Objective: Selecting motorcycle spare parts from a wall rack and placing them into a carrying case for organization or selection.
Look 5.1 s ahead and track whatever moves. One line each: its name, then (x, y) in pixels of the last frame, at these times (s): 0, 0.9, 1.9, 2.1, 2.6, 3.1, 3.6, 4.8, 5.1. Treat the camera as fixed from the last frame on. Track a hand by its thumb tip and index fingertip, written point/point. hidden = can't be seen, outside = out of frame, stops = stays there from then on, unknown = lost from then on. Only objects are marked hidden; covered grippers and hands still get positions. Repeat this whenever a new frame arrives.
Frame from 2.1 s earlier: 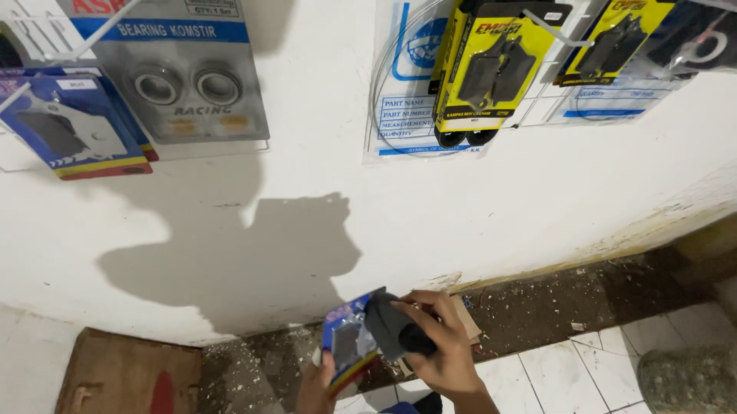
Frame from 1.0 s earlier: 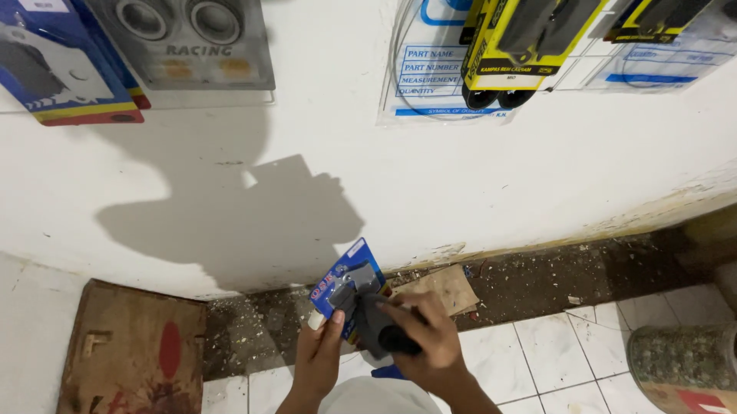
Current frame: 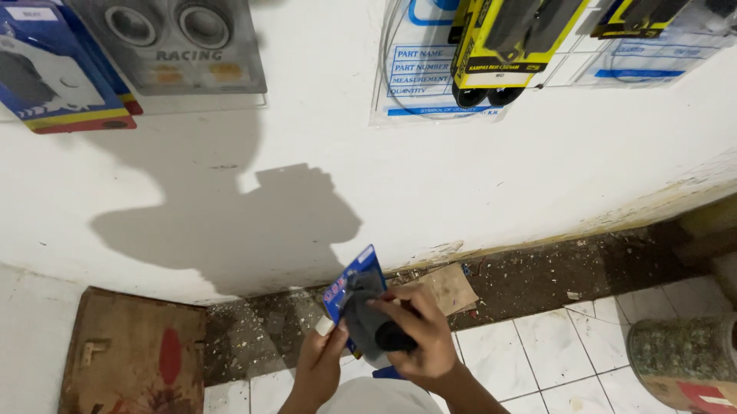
blue brake pad blister pack: (351, 292) (333, 282) (327, 285) (326, 283) (328, 292) (351, 317) (347, 323) (354, 313) (358, 303)
dark grey cloth: (374, 327) (371, 328) (388, 322) (372, 344) (385, 334) (410, 320) (406, 323) (394, 319) (381, 327)
left hand: (343, 328)/(355, 327) (312, 315)/(331, 296) (304, 317)/(329, 302) (306, 315)/(331, 300) (301, 316)/(318, 292) (322, 326)/(335, 316) (316, 326)/(330, 320) (334, 321)/(346, 325) (341, 322)/(350, 324)
right hand: (382, 343)/(373, 305) (377, 344)/(368, 310) (387, 335)/(389, 305) (380, 347)/(374, 316) (390, 344)/(384, 310) (405, 334)/(406, 298) (413, 339)/(397, 306) (399, 330)/(387, 299) (390, 345)/(378, 309)

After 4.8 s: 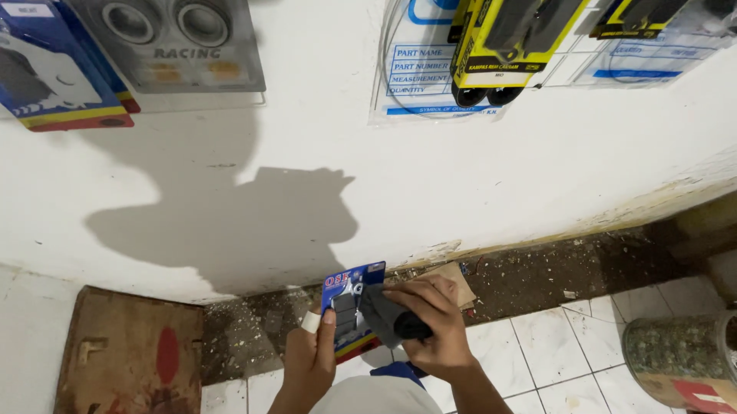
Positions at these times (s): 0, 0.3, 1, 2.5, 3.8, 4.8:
dark grey cloth: (391, 317) (378, 326) (382, 333) (372, 352) (371, 343) (383, 326)
left hand: (332, 320)/(343, 323) (339, 320)/(347, 322) (332, 312)/(344, 303) (354, 340)/(352, 298) (321, 318)/(369, 298) (353, 335)/(366, 312)
right hand: (396, 328)/(384, 297) (387, 343)/(375, 307) (386, 341)/(376, 310) (357, 353)/(366, 325) (373, 351)/(362, 322) (377, 339)/(376, 304)

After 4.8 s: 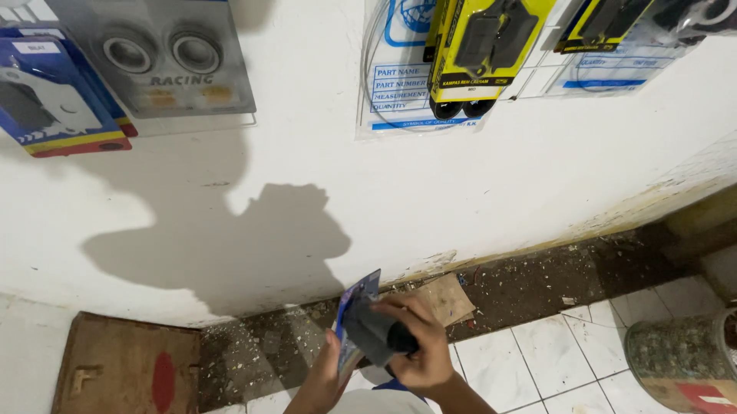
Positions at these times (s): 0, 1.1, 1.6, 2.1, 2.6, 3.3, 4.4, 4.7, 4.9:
blue brake pad blister pack: (352, 316) (345, 312) (348, 318) (334, 318) (340, 317) (345, 324) (356, 320) stops
dark grey cloth: (378, 334) (385, 328) (397, 310) (390, 323) (383, 320) (384, 323) (386, 343) (388, 341) (395, 330)
left hand: (350, 345)/(362, 322) (316, 330)/(356, 315) (307, 329)/(356, 311) (294, 333)/(340, 306) (326, 343)/(353, 316) (321, 345)/(362, 300) (348, 344)/(367, 301) (341, 344)/(366, 302) (346, 367)/(369, 320)
right hand: (372, 346)/(370, 312) (387, 343)/(378, 308) (393, 328)/(390, 291) (386, 335)/(385, 306) (394, 345)/(379, 302) (381, 338)/(380, 300) (395, 357)/(378, 319) (391, 354)/(376, 321) (400, 341)/(384, 310)

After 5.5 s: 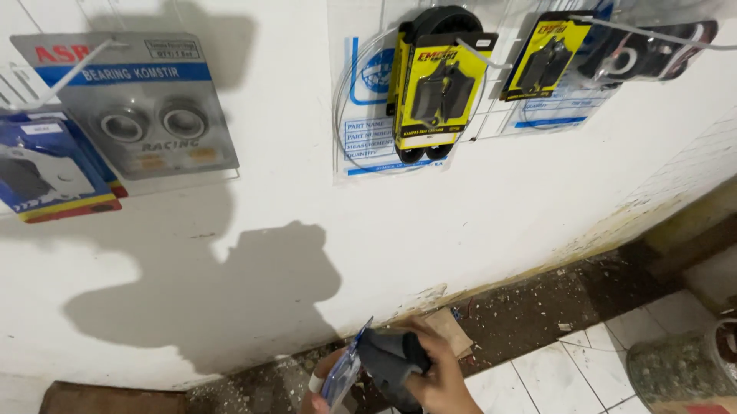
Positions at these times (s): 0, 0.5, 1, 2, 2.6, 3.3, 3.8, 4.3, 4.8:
blue brake pad blister pack: (344, 370) (342, 370) (326, 362) (334, 350) (350, 337) (332, 321) (318, 331) (325, 334) (330, 341)
dark grey cloth: (391, 362) (389, 349) (388, 342) (376, 366) (375, 360) (351, 364) (344, 372) (356, 371) (361, 370)
left hand: (313, 397)/(353, 348) (313, 387)/(350, 348) (278, 362)/(329, 333) (302, 361)/(350, 332) (328, 358)/(368, 336) (313, 347)/(337, 313) (322, 362)/(321, 331) (312, 367)/(331, 345) (316, 371)/(344, 343)
right hand: (386, 365)/(377, 343) (396, 364)/(383, 326) (391, 359)/(382, 323) (379, 380)/(365, 344) (372, 377)/(364, 339) (362, 380)/(341, 345) (346, 387)/(333, 355) (356, 385)/(345, 349) (366, 383)/(353, 345)

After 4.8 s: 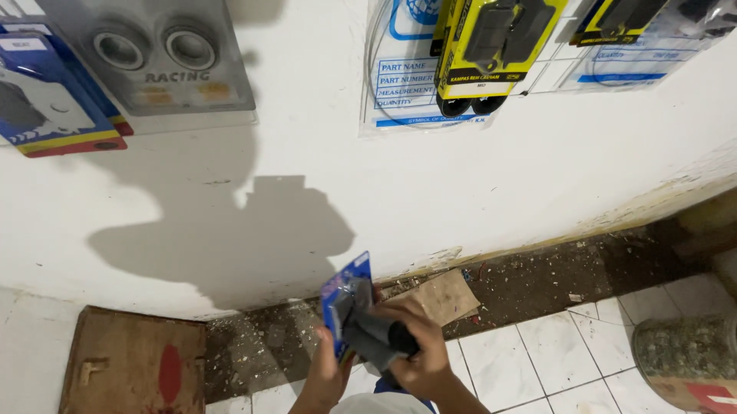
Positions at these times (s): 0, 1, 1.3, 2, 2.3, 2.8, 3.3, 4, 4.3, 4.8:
blue brake pad blister pack: (346, 302) (356, 301) (359, 305) (348, 297) (346, 297) (354, 299) (355, 300) (361, 295) (366, 283) (362, 280)
dark grey cloth: (378, 339) (370, 343) (379, 327) (375, 327) (376, 323) (378, 352) (381, 353) (383, 353) (390, 337) (382, 335)
left hand: (330, 331)/(360, 305) (324, 324)/(367, 308) (333, 324)/(369, 307) (346, 325)/(359, 308) (345, 330)/(355, 313) (324, 334)/(367, 313) (331, 332)/(367, 320) (334, 333)/(371, 316) (346, 331)/(369, 315) (340, 331)/(368, 306)
right hand: (383, 352)/(371, 314) (374, 366)/(361, 324) (383, 350)/(370, 309) (352, 353)/(374, 296) (358, 344)/(377, 301) (371, 348)/(376, 316) (373, 347)/(382, 317) (375, 348)/(388, 322) (380, 332)/(393, 302) (374, 331)/(392, 302)

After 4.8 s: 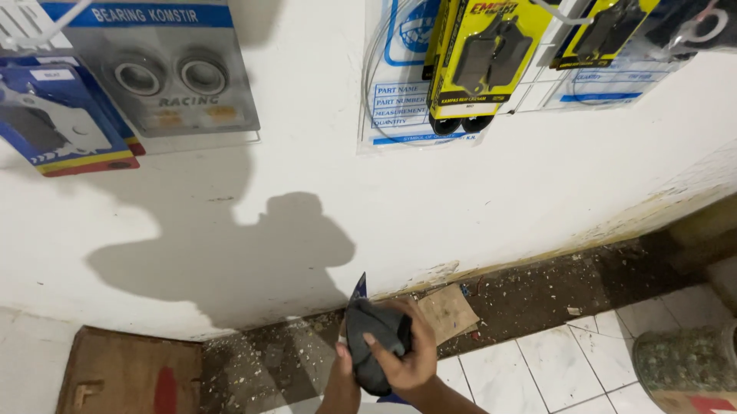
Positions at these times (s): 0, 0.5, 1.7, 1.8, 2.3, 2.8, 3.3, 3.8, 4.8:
blue brake pad blister pack: (357, 293) (349, 301) (340, 320) (341, 320) (336, 318) (332, 325) (335, 329) (337, 333) (329, 329)
dark grey cloth: (375, 343) (368, 351) (375, 345) (375, 345) (374, 345) (375, 358) (381, 357) (387, 345) (379, 353)
left hand: (336, 344)/(363, 319) (323, 346)/(358, 326) (322, 362)/(349, 343) (346, 365)/(347, 337) (345, 362)/(342, 340) (332, 359)/(344, 334) (314, 354)/(348, 311) (315, 353)/(348, 326) (298, 355)/(338, 326)
right hand: (368, 339)/(385, 310) (361, 353)/(370, 320) (367, 347)/(377, 315) (367, 340)/(380, 308) (367, 341)/(376, 316) (369, 347)/(379, 324) (373, 351)/(384, 323) (379, 338)/(388, 316) (371, 346)/(381, 319)

